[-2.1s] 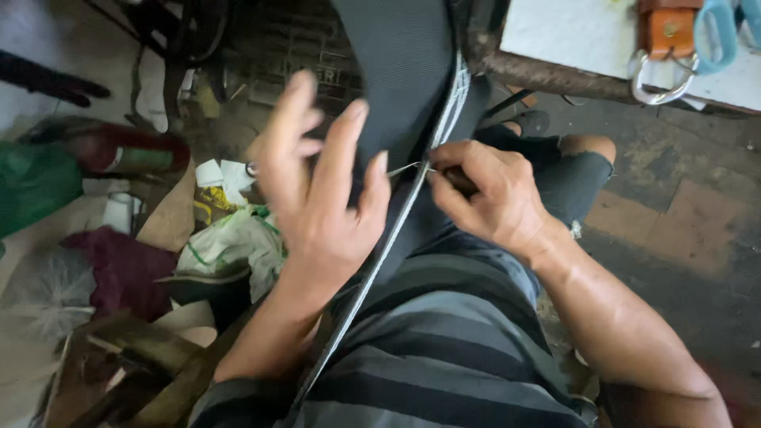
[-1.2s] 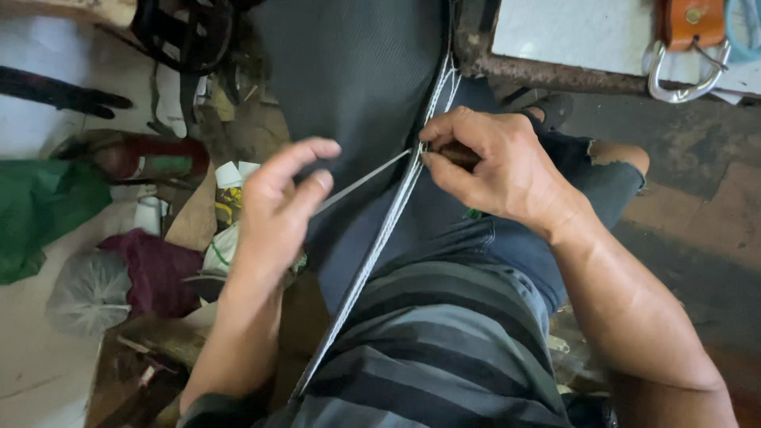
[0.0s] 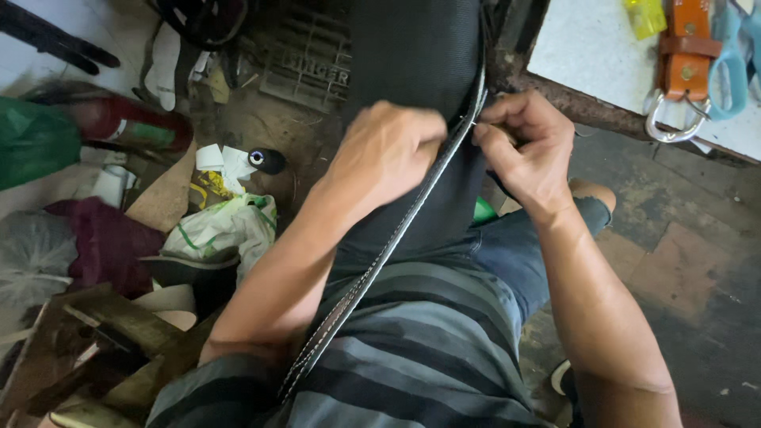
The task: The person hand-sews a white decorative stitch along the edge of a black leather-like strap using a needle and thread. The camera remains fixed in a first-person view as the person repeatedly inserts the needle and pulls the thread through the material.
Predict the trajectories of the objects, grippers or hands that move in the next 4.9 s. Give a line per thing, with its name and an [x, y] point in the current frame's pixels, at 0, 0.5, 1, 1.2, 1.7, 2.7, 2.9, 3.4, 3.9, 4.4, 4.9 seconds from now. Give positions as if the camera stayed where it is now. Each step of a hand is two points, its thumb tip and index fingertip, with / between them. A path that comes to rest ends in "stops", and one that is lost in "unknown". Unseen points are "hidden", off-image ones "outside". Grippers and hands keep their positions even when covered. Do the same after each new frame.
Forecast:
wooden-handled sewing awl needle: [499, 128] [488, 127] [494, 130] [481, 123] [499, 158] [483, 154] [484, 152] [485, 148] [497, 146] [480, 133] [502, 143]
white thread: [457, 124] [451, 117] [467, 125] [458, 115] [480, 122] [480, 122] [480, 122] [457, 133] [447, 146] [470, 123] [474, 125]
left hand: [425, 143]/[415, 160] [431, 114]/[449, 114] [444, 124]/[459, 141] [449, 134]/[468, 110] [449, 178]/[449, 126] [449, 180]/[463, 131] [447, 178]/[462, 126] [448, 153]/[458, 126] [422, 159]/[423, 159] [443, 121]/[456, 138] [442, 141]/[455, 139]
right hand: [484, 127]/[488, 124] [469, 133]/[475, 138] [471, 126]/[470, 125] [477, 127]/[484, 112] [484, 158]/[477, 142] [480, 146]/[493, 154] [464, 133]/[482, 136] [479, 146]/[482, 143] [484, 144]/[482, 142] [474, 140]/[477, 148] [476, 136]/[475, 134]

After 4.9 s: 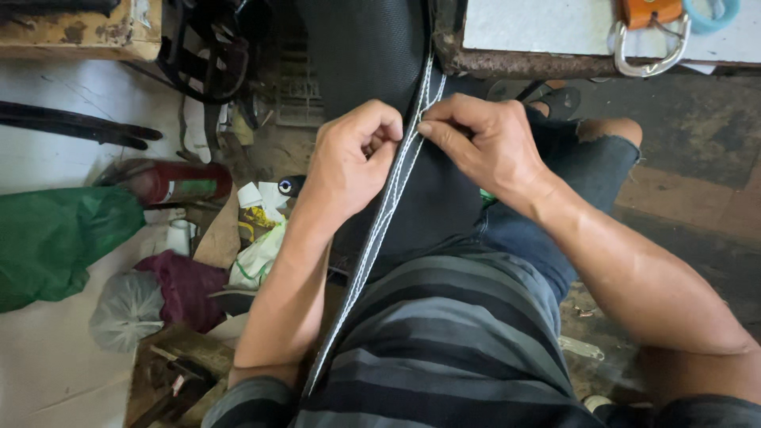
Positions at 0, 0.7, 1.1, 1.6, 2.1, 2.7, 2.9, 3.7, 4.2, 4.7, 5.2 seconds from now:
black strap with white stitching: [389, 208] [389, 206] [386, 209] [384, 209] [382, 210] [383, 212] [382, 211] [384, 213] [375, 216] [384, 211] [387, 216]
wooden-handled sewing awl needle: [452, 126] [452, 146] [448, 137] [434, 145] [454, 167] [454, 131] [442, 147] [447, 134] [421, 148] [441, 134] [444, 135]
white thread: [419, 117] [427, 129] [427, 127] [418, 135] [428, 141] [434, 119] [421, 122] [421, 122] [413, 119] [406, 116] [399, 113]
left hand: [393, 140]/[399, 136] [399, 175]/[396, 133] [397, 174]/[395, 132] [399, 171]/[404, 129] [390, 172]/[396, 136] [392, 169]/[401, 139] [397, 171]/[402, 134] [401, 177]/[406, 134] [399, 181]/[404, 139] [402, 171]/[409, 133] [387, 110]/[394, 106]
right hand: [424, 126]/[423, 124] [440, 149]/[430, 140] [436, 139]/[426, 134] [429, 148]/[424, 141] [436, 177]/[432, 144] [443, 133]/[447, 118] [440, 148]/[425, 146] [444, 139]/[425, 135] [423, 140]/[423, 141] [424, 135]/[418, 133] [435, 145]/[431, 121]

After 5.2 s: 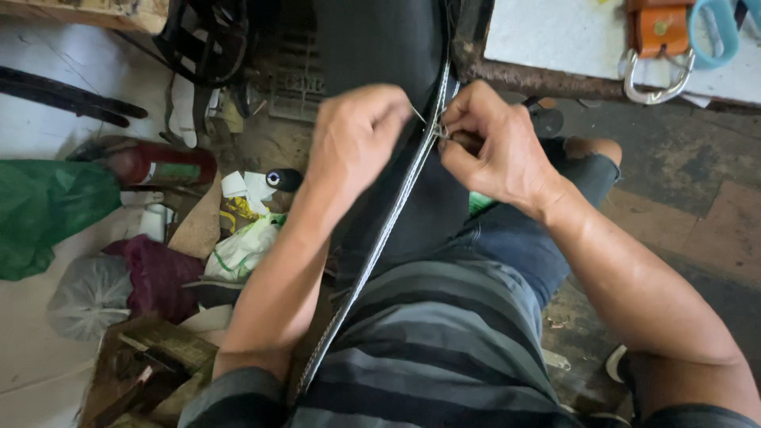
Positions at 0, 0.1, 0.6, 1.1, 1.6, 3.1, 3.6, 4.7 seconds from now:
wooden-handled sewing awl needle: [459, 139] [462, 142] [453, 137] [438, 140] [455, 144] [459, 145] [449, 139] [461, 144]
white thread: [417, 113] [407, 122] [382, 156] [421, 142] [427, 137] [437, 128] hidden [421, 138]
left hand: [406, 108]/[413, 105] [385, 123]/[390, 127] [373, 165]/[386, 165] [405, 144]/[405, 157] [405, 141]/[409, 157] [421, 190]/[422, 136] [406, 183]/[417, 138] [408, 142]/[412, 145]
right hand: [449, 147]/[448, 124] [448, 151]/[448, 124] [441, 139]/[434, 149] [434, 141]/[432, 145] [437, 137]/[438, 137] [448, 142]/[438, 142] [438, 139]/[442, 144] [457, 141]/[446, 133]

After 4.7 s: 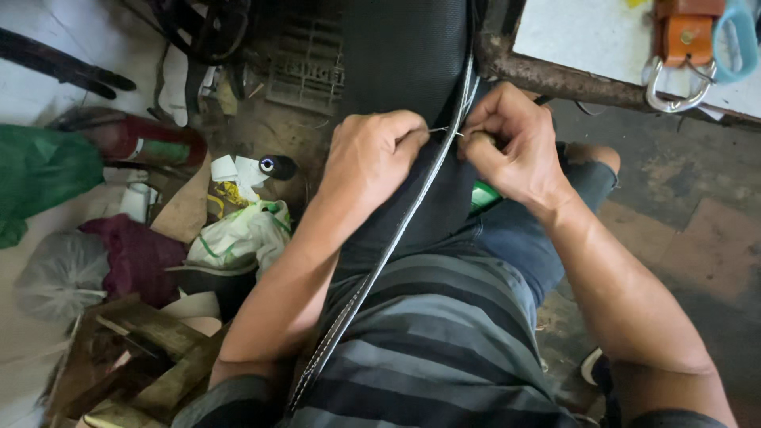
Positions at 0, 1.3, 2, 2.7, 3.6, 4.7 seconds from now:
wooden-handled sewing awl needle: [480, 138] [472, 141] [470, 151] [460, 134] [466, 139] [481, 162]
left hand: [425, 132]/[429, 136] [430, 143]/[442, 119] [428, 172]/[428, 130] [435, 177]/[439, 129] [433, 126]/[446, 130] [440, 172]/[436, 137]
right hand: [476, 135]/[466, 126] [460, 137]/[464, 125] [464, 154]/[454, 141] [452, 137]/[450, 138] [462, 141]/[456, 145] [470, 161]/[461, 151]

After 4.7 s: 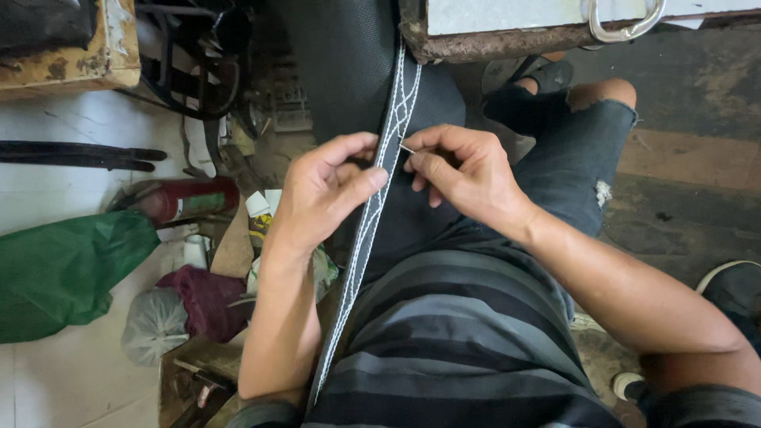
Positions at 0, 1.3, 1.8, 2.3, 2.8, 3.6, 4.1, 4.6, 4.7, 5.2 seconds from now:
wooden-handled sewing awl needle: [428, 155] [410, 135] [421, 134] [407, 139] [432, 149] [418, 162] [413, 152] [409, 150] [407, 148] [418, 139]
white thread: hidden hidden [351, 149] [377, 146] [382, 139] hidden hidden hidden hidden [342, 143]
left hand: [382, 178]/[377, 143] [377, 177]/[379, 144] [342, 163]/[354, 153] [371, 153]/[368, 171] [382, 146]/[375, 134] [377, 186]/[374, 149] [381, 185]/[382, 147] [374, 184]/[378, 146] [369, 186]/[372, 150] [331, 161]/[342, 151]
right hand: [416, 157]/[404, 150] [400, 139]/[393, 136] [410, 142]/[402, 151] [399, 140]/[401, 149] [403, 143]/[399, 135] [412, 168]/[402, 157] [413, 154]/[399, 147] [398, 146]/[393, 149] [390, 149]/[390, 148] [401, 142]/[399, 149]

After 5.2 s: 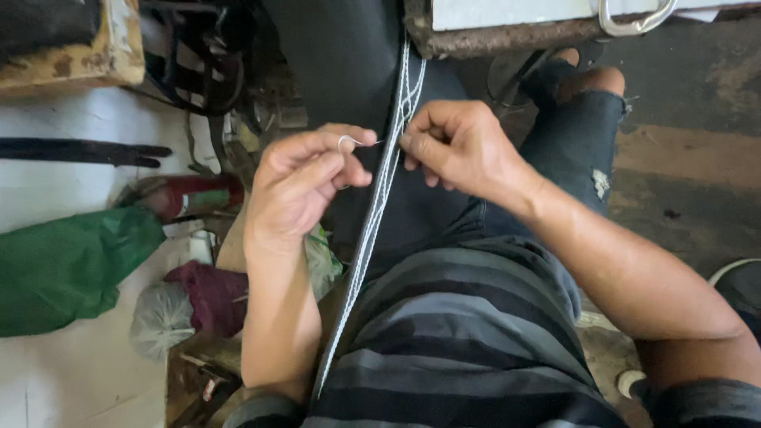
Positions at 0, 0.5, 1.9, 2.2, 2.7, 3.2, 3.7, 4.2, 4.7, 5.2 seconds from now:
black strap with white stitching: [375, 216] [378, 218] [369, 223] [361, 222] [372, 222] [374, 222] [374, 222] [371, 220] [367, 222] [361, 223]
wooden-handled sewing awl needle: [426, 138] [413, 143] [415, 152] [405, 148] [415, 152] [404, 150] [434, 159] [425, 176] [415, 163] [407, 163]
white thread: [350, 141] [382, 150] [402, 140] [389, 149] [363, 166] [386, 151] [387, 147] hidden hidden hidden
left hand: [338, 160]/[349, 149] [372, 157]/[362, 179] [391, 192]/[388, 152] [380, 193]/[379, 151] [347, 188]/[352, 188] [383, 159]/[382, 166] [382, 159]/[380, 149] [375, 184]/[373, 152] [381, 190]/[384, 159] [378, 187]/[384, 157]
right hand: [409, 141]/[407, 148] [406, 145]/[405, 151] [415, 156]/[405, 151] [398, 152]/[394, 153] [417, 160]/[405, 156] [404, 155]/[402, 165] [409, 152]/[405, 152] [412, 180]/[401, 171] [410, 167]/[400, 162] [399, 160]/[390, 159]

